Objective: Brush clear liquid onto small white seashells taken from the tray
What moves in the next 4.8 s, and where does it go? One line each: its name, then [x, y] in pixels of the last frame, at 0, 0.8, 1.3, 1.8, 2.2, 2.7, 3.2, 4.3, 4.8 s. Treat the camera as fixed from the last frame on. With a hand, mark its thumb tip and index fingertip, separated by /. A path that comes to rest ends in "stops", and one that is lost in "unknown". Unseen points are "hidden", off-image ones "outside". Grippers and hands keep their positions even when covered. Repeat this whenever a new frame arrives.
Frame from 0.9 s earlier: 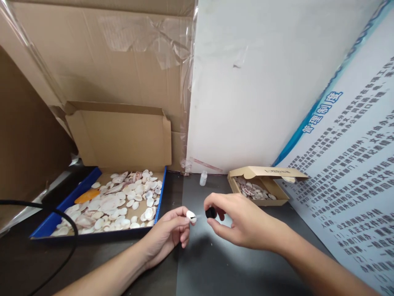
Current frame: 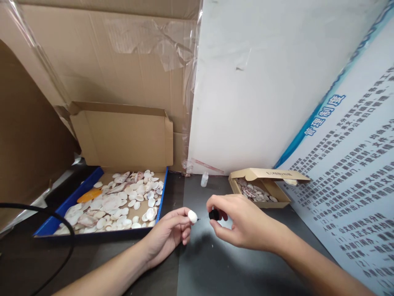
small brush with black cap handle: [214, 215] [215, 211] [213, 215] [215, 213] [218, 211] [213, 214] [214, 217] [216, 220] [212, 225]
left hand: [194, 219]/[195, 220] [193, 223]/[191, 222] [194, 228]/[191, 224] [194, 230]/[191, 225] [193, 231]/[191, 226] [194, 229]/[192, 226] [192, 233]/[192, 226] [194, 230]/[193, 226] [193, 228]/[190, 225]
right hand: [213, 222]/[209, 218] [215, 216]/[212, 213] [215, 220]/[210, 215] [218, 219]/[214, 217] [218, 218]/[216, 215] [215, 219]/[212, 216] [215, 221]/[211, 216] [219, 227]/[216, 224] [215, 231]/[212, 227]

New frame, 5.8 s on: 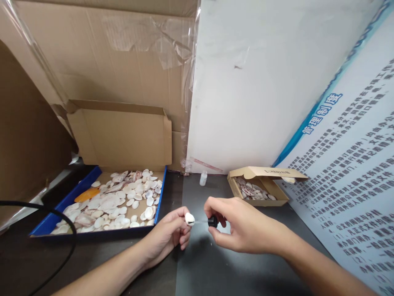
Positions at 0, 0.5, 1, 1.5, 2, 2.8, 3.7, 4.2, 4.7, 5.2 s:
small white seashell: [190, 219] [191, 219] [191, 219] [193, 221] [193, 221] [197, 224] [197, 228] stops
small brush with black cap handle: [212, 222] [212, 213] [213, 209] [211, 208] [211, 214] [227, 226] [225, 232] [226, 229] [224, 236] [222, 238]
left hand: [191, 227]/[188, 224] [193, 226]/[190, 223] [194, 223]/[190, 224] [197, 224]/[191, 226] [199, 225]/[192, 227] [200, 228]/[194, 231] [198, 232]/[194, 235] [202, 232]/[195, 237] [194, 236]/[192, 237] [195, 237]/[193, 238]
right hand: [217, 228]/[215, 224] [213, 220]/[210, 215] [213, 216]/[211, 211] [212, 215]/[210, 210] [212, 219]/[208, 214] [227, 232]/[226, 226] [225, 239]/[224, 233] [225, 236]/[225, 231] [225, 244]/[225, 239] [222, 244]/[219, 236]

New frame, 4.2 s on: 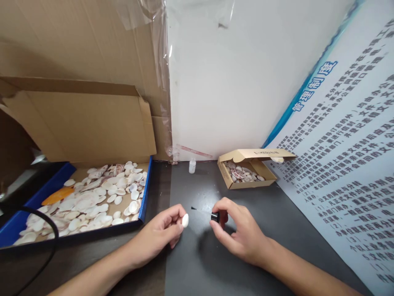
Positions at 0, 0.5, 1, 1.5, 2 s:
small white seashell: [185, 220] [183, 221] [184, 220] [185, 225] [119, 200]
small brush with black cap handle: [215, 216] [213, 223] [211, 225] [212, 211] [212, 210]
left hand: [190, 222]/[183, 228] [182, 227]/[180, 228] [183, 227]/[181, 229] [189, 225]/[182, 235] [118, 200]/[127, 193]
right hand: [213, 223]/[214, 219] [213, 230]/[213, 226] [211, 231]/[207, 223] [209, 215]/[204, 207] [210, 214]/[205, 212]

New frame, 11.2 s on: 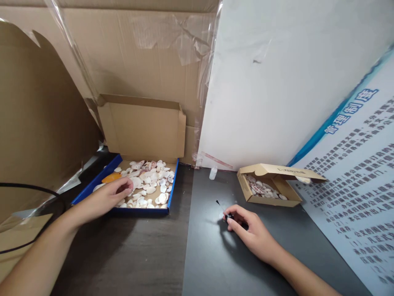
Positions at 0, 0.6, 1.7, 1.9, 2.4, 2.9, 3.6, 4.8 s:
small white seashell: hidden [185, 201] [209, 211] stops
small brush with black cap handle: [229, 216] [231, 217] [234, 224] [234, 225] [232, 224] [236, 221] [234, 228] [233, 226]
right hand: [228, 219]/[224, 219] [229, 219]/[226, 218] [230, 231]/[221, 219] [230, 230]/[220, 220] [228, 228]/[219, 218] [231, 226]/[223, 215] [231, 229]/[222, 218] [231, 229]/[221, 218]

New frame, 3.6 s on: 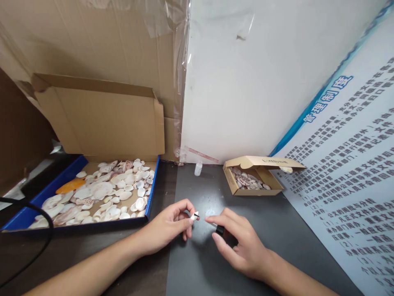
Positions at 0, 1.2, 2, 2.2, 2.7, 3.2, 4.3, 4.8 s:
small brush with black cap handle: [220, 230] [219, 229] [215, 219] [214, 225] [216, 225] [218, 219] [217, 222] [212, 227]
left hand: [201, 218]/[194, 219] [199, 219]/[192, 218] [196, 217]/[191, 215] stops
right hand: [217, 232]/[207, 221] [217, 232]/[207, 221] [210, 224]/[201, 215] [210, 226]/[201, 216] [210, 228]/[201, 216] [212, 227]/[203, 217] [212, 229]/[205, 222] [211, 235]/[202, 230]

